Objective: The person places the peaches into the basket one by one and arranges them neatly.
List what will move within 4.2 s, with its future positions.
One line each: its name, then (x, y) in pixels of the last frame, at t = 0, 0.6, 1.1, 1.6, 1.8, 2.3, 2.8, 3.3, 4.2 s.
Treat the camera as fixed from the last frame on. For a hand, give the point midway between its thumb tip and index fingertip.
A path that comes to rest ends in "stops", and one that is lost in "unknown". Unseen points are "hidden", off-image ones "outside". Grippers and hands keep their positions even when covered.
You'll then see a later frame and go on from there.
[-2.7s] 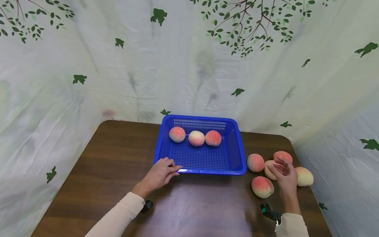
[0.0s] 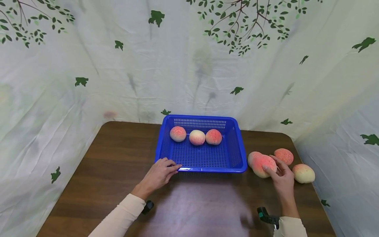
pink and cream peach: (264, 166) (241, 149) (217, 137) (198, 134) (193, 135) (181, 143) (179, 145) (177, 148) (175, 148)
right hand: (261, 160) (237, 142) (213, 131) (193, 128) (186, 129) (176, 138) (173, 141) (171, 144) (171, 144)

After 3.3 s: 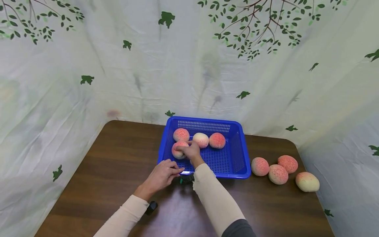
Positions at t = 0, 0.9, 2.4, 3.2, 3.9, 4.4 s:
right hand: (175, 146) (174, 146) (197, 143) (256, 147) (277, 165) (274, 170)

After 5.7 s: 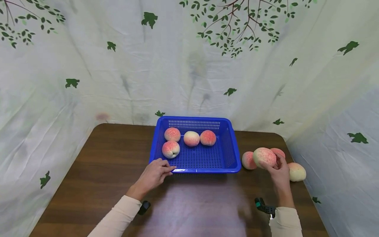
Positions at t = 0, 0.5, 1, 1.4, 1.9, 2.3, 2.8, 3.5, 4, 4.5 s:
speckled pink and cream peach: (265, 158) (241, 149) (218, 141) (201, 140) (190, 146) (188, 150) stops
right hand: (261, 155) (237, 146) (213, 139) (196, 139) (185, 144) (182, 148) (185, 149) (185, 148) (187, 147) (208, 140)

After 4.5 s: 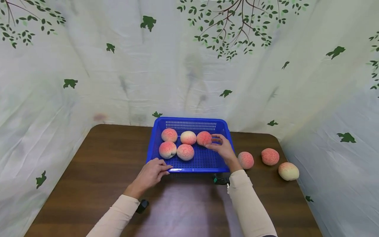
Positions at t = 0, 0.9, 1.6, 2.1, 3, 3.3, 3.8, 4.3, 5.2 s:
speckled pink and cream peach: (245, 160) (245, 160) (245, 160) (245, 160) (248, 148) (244, 143) (230, 139) (215, 139) (203, 149)
right hand: (204, 140) (246, 149) (241, 156) (239, 158) (244, 145) (239, 140) (226, 136) (211, 137) (199, 146)

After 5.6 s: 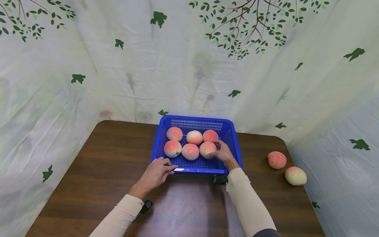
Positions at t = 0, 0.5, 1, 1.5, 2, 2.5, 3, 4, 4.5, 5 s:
pale yellow peach with pink blush: (296, 176) (296, 176) (296, 176) (296, 176) (296, 176) (296, 176) (296, 176) (293, 174) (296, 173) (292, 167)
right hand: (204, 148) (204, 148) (205, 148) (206, 146) (215, 143) (248, 139) (278, 150) (289, 169) (291, 167) (288, 162)

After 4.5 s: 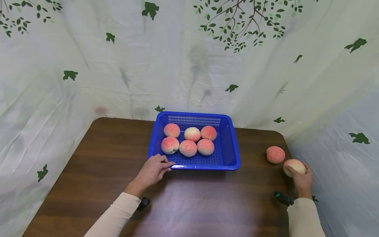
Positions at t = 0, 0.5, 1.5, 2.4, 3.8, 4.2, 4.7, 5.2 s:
pale yellow peach with pink blush: (294, 169) (291, 163) (248, 146) (209, 148) (199, 156) stops
right hand: (289, 162) (286, 158) (243, 142) (203, 145) (192, 154) (192, 154) (193, 154) (204, 147)

